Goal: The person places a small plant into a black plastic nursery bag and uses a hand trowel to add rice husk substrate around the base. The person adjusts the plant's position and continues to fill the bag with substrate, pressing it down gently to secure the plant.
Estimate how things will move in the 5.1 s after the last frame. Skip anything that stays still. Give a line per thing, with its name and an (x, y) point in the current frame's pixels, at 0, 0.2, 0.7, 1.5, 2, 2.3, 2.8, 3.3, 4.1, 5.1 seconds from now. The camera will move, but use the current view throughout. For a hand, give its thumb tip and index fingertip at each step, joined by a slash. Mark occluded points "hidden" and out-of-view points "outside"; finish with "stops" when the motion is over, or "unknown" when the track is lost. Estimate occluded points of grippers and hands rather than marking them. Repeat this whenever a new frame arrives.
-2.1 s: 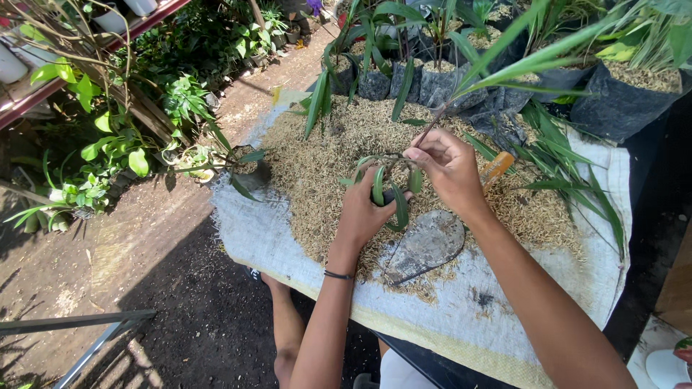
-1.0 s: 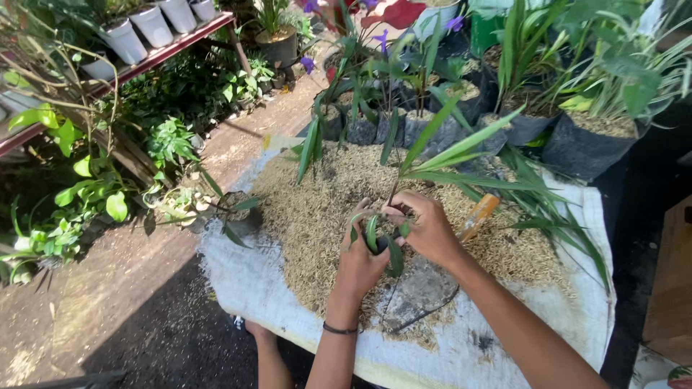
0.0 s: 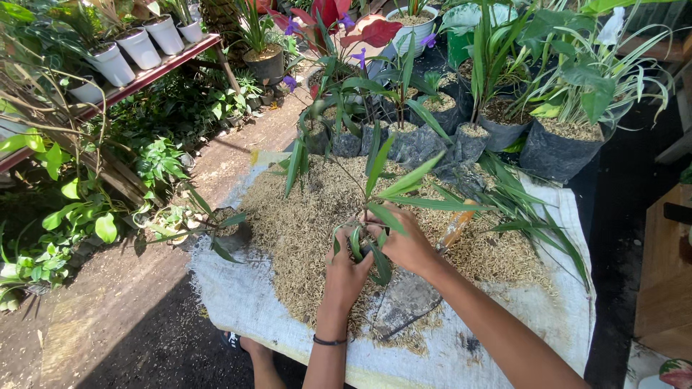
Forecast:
long-leaved green seedling: (378, 191) (378, 195) (378, 182) (390, 175) (381, 191) (376, 191) (375, 191) (369, 193) (366, 179) (362, 176)
left hand: (381, 247)/(363, 239) (381, 246)/(361, 237) (379, 247)/(361, 232) (364, 235)/(362, 230) (362, 231)/(357, 228) (365, 233)/(359, 229) (361, 234)/(359, 232) (363, 234)/(361, 231) (367, 240)/(358, 227) (371, 250)/(352, 227)
right hand: (372, 226)/(365, 220) (372, 228)/(363, 223) (375, 224)/(363, 217) (372, 223)/(364, 218) (366, 231)/(366, 225) (368, 229)/(368, 230) (379, 225)/(372, 220) (373, 225)/(366, 224) (396, 225)/(378, 213) (402, 243)/(368, 219)

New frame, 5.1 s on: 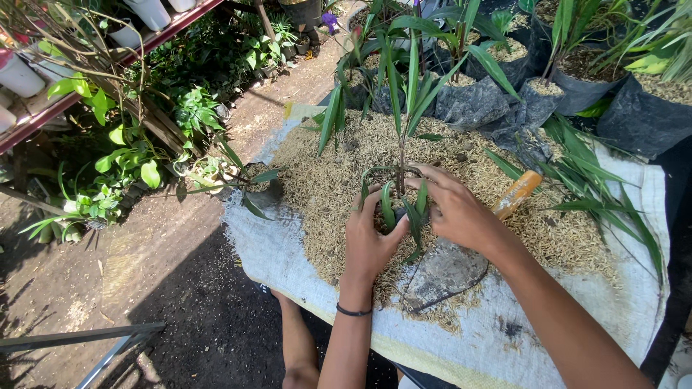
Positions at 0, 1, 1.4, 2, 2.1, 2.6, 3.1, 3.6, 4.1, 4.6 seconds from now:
left hand: (407, 218)/(389, 192) (419, 220)/(396, 186) (415, 225)/(398, 192) (412, 221)/(393, 207) (411, 220)/(393, 204) (409, 222)/(392, 206) (411, 222)/(395, 205) (414, 221)/(399, 182) (397, 205)/(396, 184) (402, 200)/(401, 194)
right hand: (443, 213)/(407, 184) (441, 213)/(406, 171) (440, 216)/(413, 188) (433, 203)/(414, 201) (428, 205)/(412, 204) (420, 207)/(409, 207) (433, 196)/(421, 196) (447, 209)/(414, 177) (420, 179)/(405, 162) (404, 186)/(401, 178)

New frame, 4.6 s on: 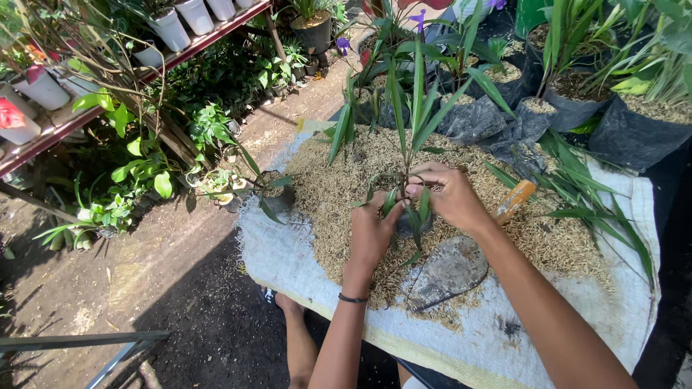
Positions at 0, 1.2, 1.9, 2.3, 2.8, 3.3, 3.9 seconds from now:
long-leaved green seedling: (410, 153) (391, 160) (397, 154) (391, 160) (397, 163) (396, 156) (409, 163)
left hand: (407, 206)/(406, 201) (400, 210)/(391, 198) (410, 205)/(401, 205) (404, 203)/(398, 205) (406, 204)/(400, 206) (407, 202)/(395, 197) (400, 203)/(391, 202)
right hand: (410, 193)/(407, 186) (412, 202)/(407, 199) (434, 202)/(413, 184) (443, 216)/(406, 193) (446, 220)/(410, 189) (398, 232)/(406, 173) (401, 235)/(398, 186)

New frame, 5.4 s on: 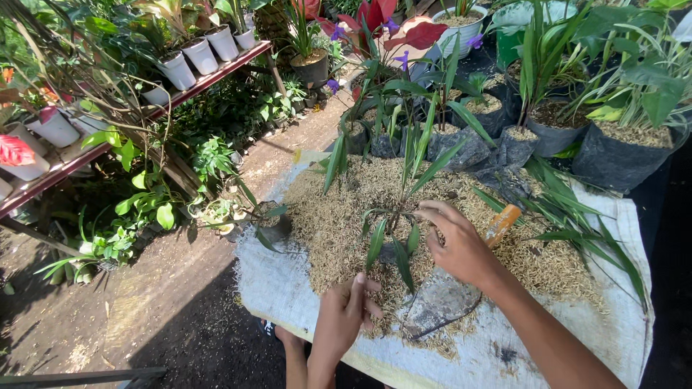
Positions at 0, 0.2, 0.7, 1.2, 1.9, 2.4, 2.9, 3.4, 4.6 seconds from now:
long-leaved green seedling: (409, 186) (409, 186) (414, 186) (399, 188) (396, 189) (388, 190) (388, 186) (386, 194) (385, 200)
left hand: (363, 276)/(382, 290) (362, 266)/(360, 247) (400, 265)/(383, 228) (410, 250)/(388, 216) (408, 254)/(385, 224) (385, 265)/(375, 229) (393, 255)/(381, 213) (388, 250)/(379, 224) (381, 234)/(383, 233)
right hand: (428, 235)/(414, 214) (425, 240)/(415, 215) (428, 252)/(405, 226) (424, 253)/(394, 221) (424, 258)/(395, 218) (422, 260)/(390, 222) (418, 260)/(395, 229) (415, 260)/(395, 234) (421, 251)/(399, 217)

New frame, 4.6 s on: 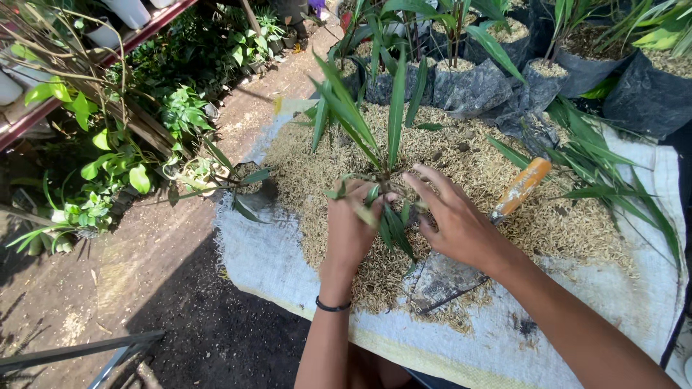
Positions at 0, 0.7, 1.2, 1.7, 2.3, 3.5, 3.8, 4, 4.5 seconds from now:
long-leaved green seedling: (384, 157) (380, 157) (384, 146) (391, 141) (388, 152) (395, 151) (386, 153) (385, 156) (391, 155)
hand trowel with orange handle: (467, 251) (467, 251) (467, 251) (467, 251) (467, 242) (511, 167) (521, 154) (521, 149) (505, 157)
left hand: (381, 198)/(383, 196) (385, 197)/(386, 192) (392, 195)/(387, 190) (395, 191)/(391, 191) (395, 192)/(390, 200) (397, 194)/(385, 210) (393, 196)/(389, 198) stops
right hand: (428, 216)/(403, 177) (415, 201)/(407, 198) (414, 173)/(398, 165) (458, 158)/(433, 141) (487, 196)/(501, 180) (554, 129)/(564, 118) (581, 119)/(599, 106) (593, 115)/(611, 106) (563, 139)/(597, 116)

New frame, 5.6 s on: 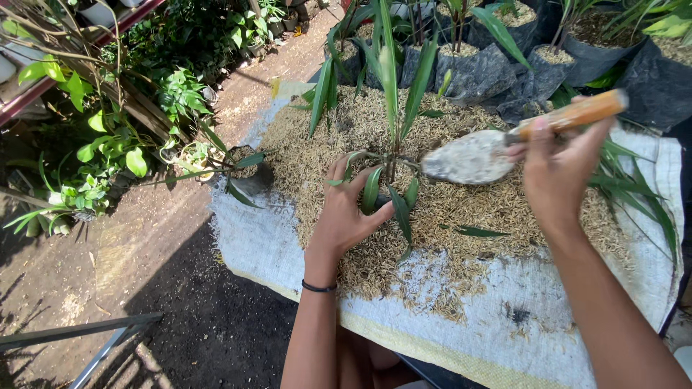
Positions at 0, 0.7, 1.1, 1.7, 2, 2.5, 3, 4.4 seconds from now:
hand trowel with orange handle: (505, 143) (514, 130) (514, 137) (479, 149) (476, 151) (476, 151) (476, 151) (495, 142)
left hand: (396, 204)/(382, 168) (397, 205)/(377, 159) (399, 213)/(382, 184) (399, 208)/(382, 162) (394, 215)/(380, 169) (399, 212)/(381, 153) (404, 214)/(386, 170) (398, 213)/(384, 173)
right hand: (545, 120)/(592, 93) (585, 105)/(611, 92) (581, 116)/(617, 94) (486, 181)/(483, 182) (436, 212)/(407, 180) (444, 209)/(410, 157) (491, 159)/(504, 205) (508, 143)/(518, 136)

